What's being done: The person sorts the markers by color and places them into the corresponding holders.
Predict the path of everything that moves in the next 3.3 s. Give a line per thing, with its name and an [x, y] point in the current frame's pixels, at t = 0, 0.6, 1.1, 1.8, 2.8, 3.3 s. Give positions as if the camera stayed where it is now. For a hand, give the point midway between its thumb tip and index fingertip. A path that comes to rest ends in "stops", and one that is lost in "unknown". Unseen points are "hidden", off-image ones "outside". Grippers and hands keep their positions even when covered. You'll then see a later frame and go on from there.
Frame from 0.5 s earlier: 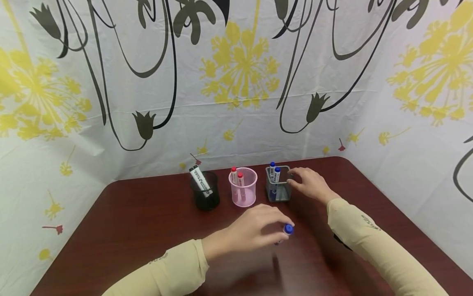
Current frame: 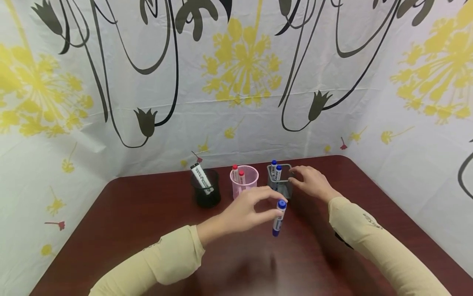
blue-capped white marker: [279, 218] [283, 192] [284, 170] [283, 151] [288, 146] [286, 164]
left hand: [289, 209] [292, 179] [293, 155] [291, 135] [295, 131] [294, 149]

